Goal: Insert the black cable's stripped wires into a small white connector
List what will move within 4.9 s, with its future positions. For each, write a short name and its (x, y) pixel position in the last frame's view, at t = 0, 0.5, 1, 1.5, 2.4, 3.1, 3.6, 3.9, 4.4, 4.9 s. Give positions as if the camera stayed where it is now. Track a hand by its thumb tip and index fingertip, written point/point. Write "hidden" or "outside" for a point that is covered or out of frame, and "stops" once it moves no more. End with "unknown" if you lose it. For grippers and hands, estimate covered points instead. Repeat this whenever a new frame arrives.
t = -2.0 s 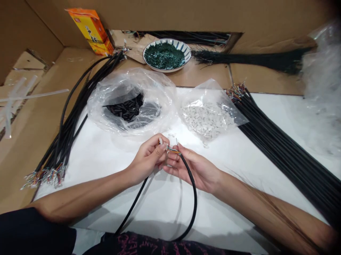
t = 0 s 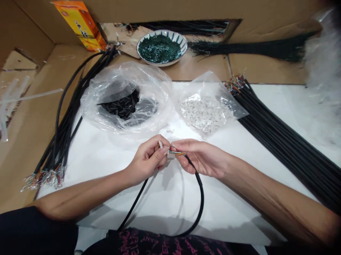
black cable with stripped wires: (202, 204) (207, 204) (203, 205) (205, 204) (204, 206) (203, 206) (202, 206) (200, 206) (187, 201) (189, 205)
small white connector: (169, 152) (172, 159) (170, 155) (172, 157) (172, 152) (173, 151) (173, 151) (172, 150) stops
left hand: (166, 148)/(170, 152) (169, 158)/(172, 163) (166, 152)/(169, 158) (170, 158)/(170, 161) (171, 150)/(169, 155) (171, 150)/(169, 155) (172, 149)/(169, 155) (171, 146)/(168, 152) (169, 142)/(165, 149) (171, 144)/(165, 149)
right hand: (173, 145)/(172, 152) (181, 154)/(178, 162) (173, 152)/(173, 155) (176, 157)/(184, 157) (188, 159)/(195, 164) (188, 156)/(194, 161) (190, 147)/(183, 150) (179, 143)/(181, 151) (178, 145)/(175, 150) (175, 149)/(176, 148)

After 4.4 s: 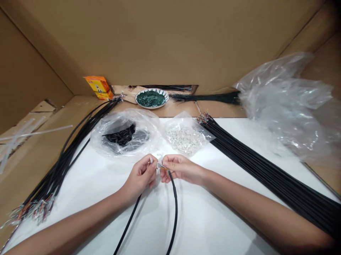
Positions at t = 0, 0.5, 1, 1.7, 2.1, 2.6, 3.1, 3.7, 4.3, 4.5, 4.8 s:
black cable with stripped wires: (176, 216) (178, 221) (184, 220) (189, 219) (185, 216) (182, 212) (181, 210) (177, 216) (187, 201) (201, 233) (173, 231)
small white connector: (158, 165) (159, 167) (160, 171) (160, 177) (158, 171) (158, 171) (156, 170) (155, 167) (153, 163) (162, 179) (163, 178)
left hand: (158, 161)/(155, 169) (159, 162)/(155, 169) (160, 166)/(157, 174) (159, 174)/(158, 181) (157, 168)/(157, 175) (160, 170)/(156, 176) (159, 171)/(153, 178) (159, 168)/(155, 172) (156, 163)/(153, 168) (165, 178)/(159, 179) (168, 177)/(162, 179)
right hand: (164, 162)/(164, 169) (162, 165)/(164, 168) (161, 176)/(163, 178) (170, 174)/(169, 177) (164, 167)/(163, 175) (163, 167)/(162, 179) (167, 161)/(166, 170) (167, 155)/(159, 165) (194, 206)/(184, 213) (205, 247)/(196, 241) outside/(180, 231)

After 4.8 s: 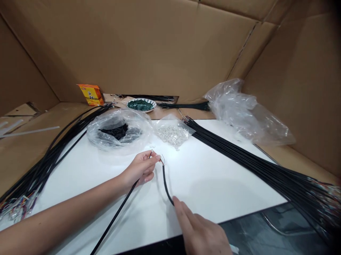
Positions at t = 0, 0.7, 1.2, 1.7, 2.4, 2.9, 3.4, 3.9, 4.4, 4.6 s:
black cable with stripped wires: (170, 199) (181, 218) (186, 229) (186, 234) (193, 248) (206, 247) (205, 250) (203, 251) outside outside
small white connector: (159, 158) (165, 172) (166, 173) (169, 177) (172, 185) (169, 181) (170, 181) (171, 184) (173, 191) (174, 192)
left hand: (163, 155)/(157, 161) (168, 171)/(164, 179) (169, 173)/(163, 179) (172, 178)/(167, 184) (174, 186)/(167, 189) (173, 181)/(166, 185) (173, 182)/(167, 185) (173, 185)/(168, 187) (175, 194)/(168, 196) (175, 196)/(169, 199)
right hand: (192, 222)/(176, 201) (169, 178)/(162, 182) (174, 180)/(174, 189) (176, 181)/(171, 193) (177, 188)/(177, 197) (178, 187)/(175, 189) (177, 192)/(178, 193) (176, 192)/(175, 198) (176, 203)/(181, 210) (175, 204)/(183, 212)

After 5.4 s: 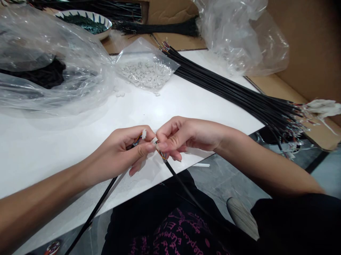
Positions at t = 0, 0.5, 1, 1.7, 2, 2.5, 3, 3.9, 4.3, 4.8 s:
black cable with stripped wires: (193, 200) (220, 174) (219, 177) (220, 176) (217, 183) (205, 185) (216, 169) (213, 169) (217, 164) (218, 179)
small white connector: (155, 141) (152, 134) (154, 135) (150, 132) (147, 130) (150, 132) (152, 136) (149, 130) stops
left hand: (157, 145)/(152, 150) (156, 136)/(153, 141) (157, 138)/(156, 145) (157, 136)/(153, 140) (154, 133)/(151, 139) (156, 133)/(150, 141) (157, 138)/(153, 146) (155, 131)/(151, 137) stops
right hand: (157, 151)/(172, 153) (160, 140)/(167, 146) (159, 144)/(164, 149) (163, 134)/(171, 140) (162, 139)/(168, 137) (161, 141)/(166, 140) (164, 125)/(168, 129) (165, 123)/(158, 113) (166, 125)/(163, 131) (159, 133)/(164, 135)

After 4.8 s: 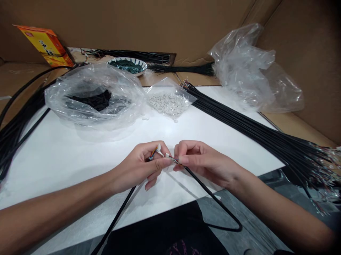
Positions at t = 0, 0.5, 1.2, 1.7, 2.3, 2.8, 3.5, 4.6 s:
black cable with stripped wires: (234, 218) (234, 207) (231, 201) (229, 198) (225, 203) (227, 206) (226, 205) (225, 203)
left hand: (175, 159)/(168, 161) (175, 159)/(167, 162) (175, 161)/(167, 164) (175, 161)/(166, 164) (176, 163)/(167, 168) (176, 164)/(169, 167) (176, 164)/(169, 167) (174, 162)/(169, 164)

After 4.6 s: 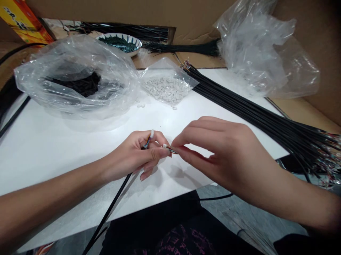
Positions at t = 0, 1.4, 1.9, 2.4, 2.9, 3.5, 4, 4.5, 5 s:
black cable with stripped wires: (228, 196) (224, 191) (222, 187) (221, 184) (222, 172) (202, 146) (205, 146) (211, 152) (210, 150)
small white connector: (165, 147) (166, 146) (167, 146) (167, 146) (152, 123) (154, 104) (155, 107) stops
left hand: (171, 151)/(166, 154) (172, 150)/(164, 154) (173, 149)/(165, 153) (171, 149)/(166, 152) (157, 125)/(151, 129) (158, 104)/(158, 113) (158, 107)/(157, 117) stops
right hand: (179, 148)/(178, 150) (179, 147)/(180, 149) (181, 146)/(180, 149) (180, 146)/(179, 147) (161, 120)/(160, 125) (162, 104)/(161, 108) (164, 110)/(164, 113) (166, 108)/(163, 112) (167, 107)/(165, 113)

